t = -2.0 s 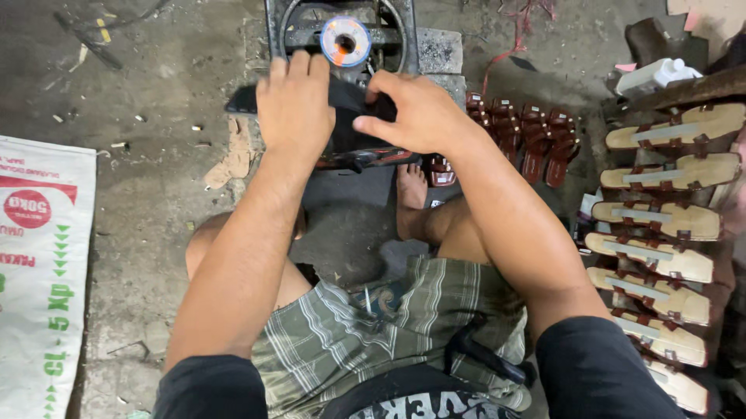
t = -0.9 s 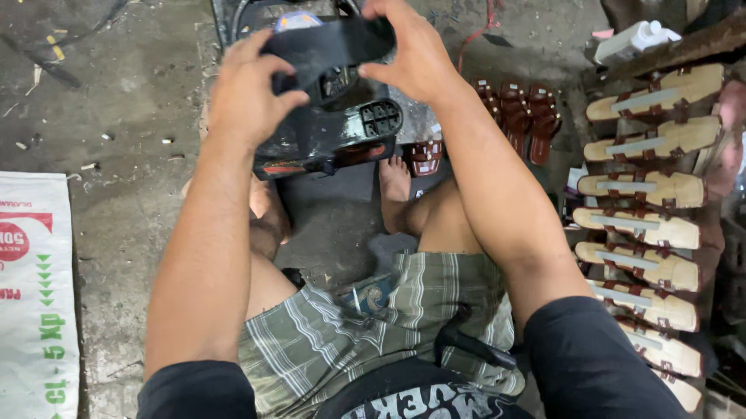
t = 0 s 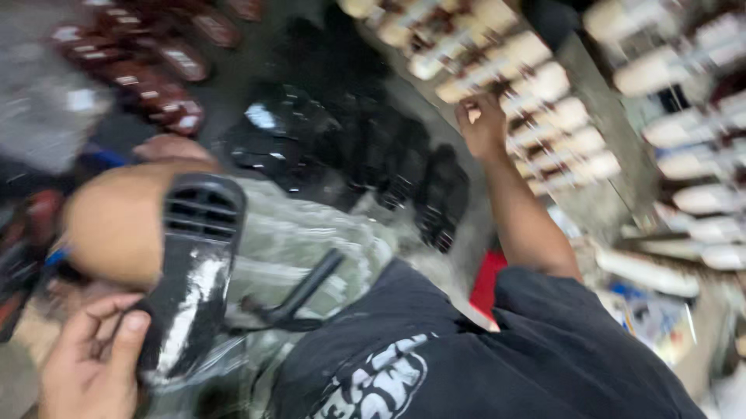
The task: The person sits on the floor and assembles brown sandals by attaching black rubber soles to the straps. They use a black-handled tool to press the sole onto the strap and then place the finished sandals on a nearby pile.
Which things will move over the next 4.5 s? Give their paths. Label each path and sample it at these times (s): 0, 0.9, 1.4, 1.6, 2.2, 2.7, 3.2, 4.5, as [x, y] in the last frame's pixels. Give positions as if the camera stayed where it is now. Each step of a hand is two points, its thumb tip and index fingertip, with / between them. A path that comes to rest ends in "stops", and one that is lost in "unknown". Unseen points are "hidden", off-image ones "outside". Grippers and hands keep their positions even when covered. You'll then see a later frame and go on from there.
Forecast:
black rubber sole: [194, 277] [258, 268] [258, 268] [258, 268] [258, 268] [258, 268] [258, 268] [341, 331]
brown strappy sandal: hidden [554, 223] outside outside outside outside outside outside
left hand: [132, 329]/[129, 315] [110, 287]/[73, 269] outside outside [34, 366]/outside [20, 371]/outside outside outside
right hand: [454, 103]/[461, 95] [506, 155]/[507, 144] outside outside unknown

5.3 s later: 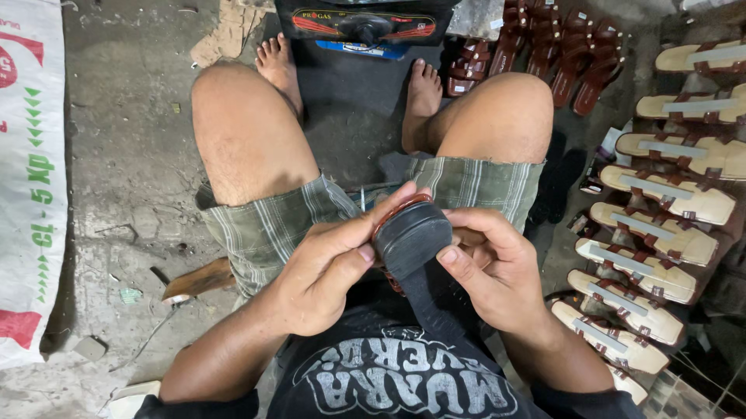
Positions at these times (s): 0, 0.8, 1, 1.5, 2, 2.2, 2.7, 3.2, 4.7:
black rubber sole: [425, 265] [392, 269] [389, 271] [402, 227] [457, 237] [469, 231] [458, 217] [442, 230] [397, 181]
brown strappy sandal: [390, 239] [370, 220] [366, 216] [418, 182] [444, 211] [447, 206] [447, 180] [441, 195] [400, 199]
left hand: [369, 247]/[407, 185] [395, 252]/[388, 199] [387, 247]/[381, 197] [315, 210]/[299, 162] [439, 266]/[421, 234] [447, 260]/[421, 231] [438, 215]/[425, 208] [443, 217]/[442, 170] [470, 211]/[479, 188]
right hand: [447, 256]/[446, 219] [422, 263]/[424, 225] [415, 261]/[412, 226] [487, 269]/[498, 256] [515, 200]/[528, 196] [510, 207]/[531, 198] [513, 183]/[530, 164] [499, 201]/[502, 189] [466, 221]/[486, 187]

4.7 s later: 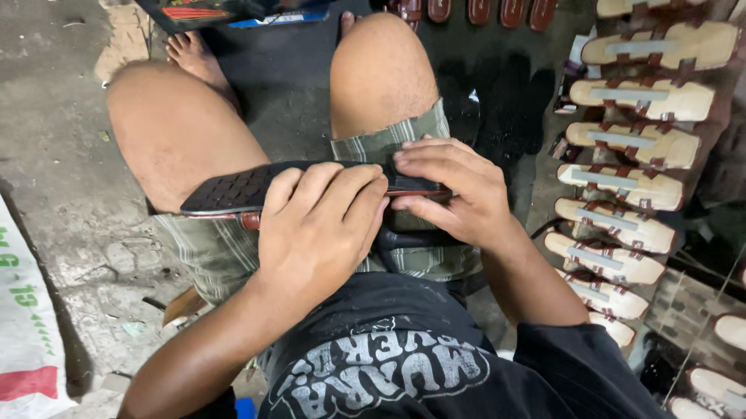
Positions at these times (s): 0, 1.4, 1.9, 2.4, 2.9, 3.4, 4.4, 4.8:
black rubber sole: [315, 180] [377, 162] [444, 233] [387, 208] [336, 223] [350, 202] hidden hidden
brown strappy sandal: [309, 206] [363, 174] [433, 254] [383, 239] [344, 246] [349, 240] [328, 223] [298, 205]
left hand: [383, 202]/[383, 176] [375, 179]/[360, 163] [428, 343]/[399, 275] [353, 322]/[304, 275] [351, 278]/[299, 241] [319, 288]/[298, 263] [301, 213]/[286, 189] [219, 242]/[255, 160]
right hand: [397, 206]/[405, 166] [445, 173]/[430, 143] [467, 376]/[472, 302] [373, 338]/[342, 276] [352, 255]/[343, 226] [337, 280]/[338, 256] [371, 213]/[385, 162] [358, 235]/[352, 207]

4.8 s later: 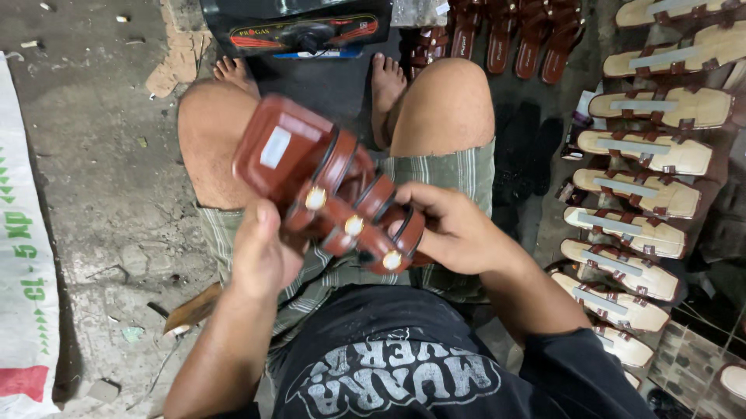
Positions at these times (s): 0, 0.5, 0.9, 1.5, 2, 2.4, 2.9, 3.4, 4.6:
black rubber sole: hidden hidden [324, 228] [330, 251] [335, 244] [335, 245] [339, 251] [339, 247] [341, 264]
brown strappy sandal: [344, 198] [343, 216] [310, 240] [317, 252] [323, 244] [321, 246] [325, 253] [324, 249] [323, 266]
black-handled pressing tool: hidden hidden hidden [451, 292] [420, 311] [413, 283] [409, 271] [412, 262] [409, 221]
left hand: [282, 217]/[310, 154] [301, 187]/[308, 162] [337, 227]/[271, 119] [336, 318]/[315, 189] [347, 314]/[317, 185] [339, 305]/[326, 188] [337, 289]/[330, 191] [334, 281]/[330, 187] [330, 240]/[326, 186]
right hand: [393, 233]/[387, 208] [386, 224]/[399, 210] [384, 300]/[368, 249] [416, 301]/[411, 276] [379, 314]/[375, 308] [372, 305]/[369, 295] [367, 290]/[366, 280] [366, 276]/[361, 267] [367, 246]/[361, 233]

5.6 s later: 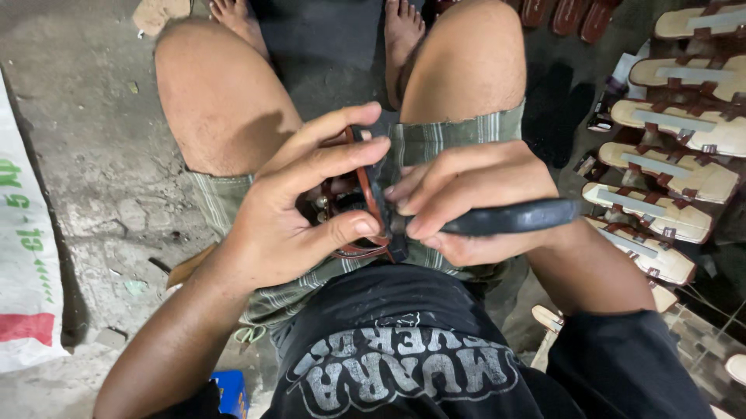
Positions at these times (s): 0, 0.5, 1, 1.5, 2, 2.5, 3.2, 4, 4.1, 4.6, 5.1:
black rubber sole: [380, 198] [388, 208] [392, 187] [386, 238] [368, 250] [374, 255] [383, 206] [369, 209] [369, 209] [380, 213] [378, 225]
brown strappy sandal: [356, 204] [365, 211] [366, 192] [375, 241] [356, 250] [360, 251] [369, 211] [358, 213] [358, 213] [367, 217] [365, 227]
black-handled pressing tool: [495, 220] [501, 233] [537, 233] [482, 259] [467, 288] [459, 272] [471, 282] [463, 282] [467, 285] [466, 263] [477, 260]
left hand: [381, 237]/[381, 151] [382, 223]/[394, 171] [388, 241]/[390, 97] [390, 286]/[410, 198] [383, 310]/[406, 260] [389, 314]/[405, 230] [383, 241]/[318, 132] [383, 295]/[362, 181] [379, 300]/[363, 186] [388, 303]/[382, 198] [387, 292]/[383, 215]
right hand: [420, 235]/[422, 225] [427, 237]/[430, 229] [442, 239]/[450, 230] [429, 281]/[430, 274] [416, 308]/[420, 301] [420, 304]/[415, 295] [415, 269]/[425, 238] [412, 300]/[415, 290] [414, 302]/[418, 293] [420, 301]/[418, 289] [423, 287]/[425, 276]

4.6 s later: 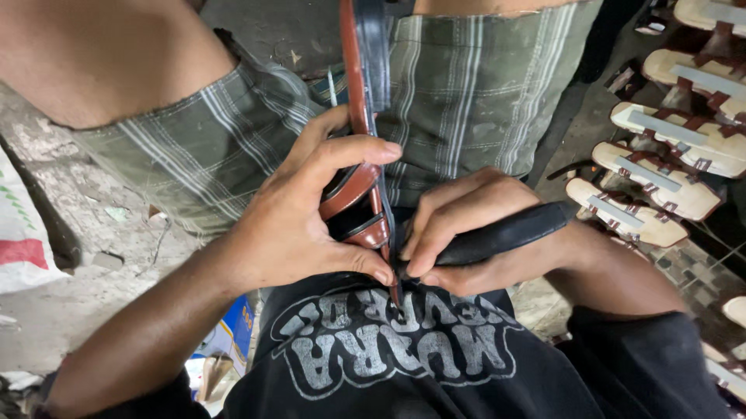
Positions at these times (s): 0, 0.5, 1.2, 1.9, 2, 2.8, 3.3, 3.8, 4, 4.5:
black rubber sole: [380, 169] [377, 186] [375, 183] [372, 183] [372, 184] [390, 200] [390, 201] [401, 206] [406, 194] [291, 151]
brown strappy sandal: [362, 175] [360, 189] [357, 189] [355, 192] [356, 191] [373, 216] [374, 217] [383, 219] [385, 208] [290, 188]
black-handled pressing tool: [490, 240] [506, 240] [500, 243] [514, 243] [513, 242] [520, 215] [532, 221] [528, 222] [501, 220] [468, 175]
left hand: [387, 281]/[384, 150] [386, 270]/[383, 174] [385, 277]/[378, 161] [355, 254]/[307, 55] [366, 262]/[327, 85] [370, 243]/[329, 92] [358, 231]/[333, 90] [369, 227]/[353, 102] [377, 223]/[351, 38] [97, 41]/[239, 6]
right hand: [427, 281]/[425, 270] [431, 269]/[436, 258] [441, 282]/[438, 272] [450, 278]/[449, 263] [446, 275]/[445, 261] [442, 255]/[447, 239] [439, 255]/[444, 238] [442, 248]/[443, 226] [461, 213]/[442, 172] [466, 216]/[465, 199]

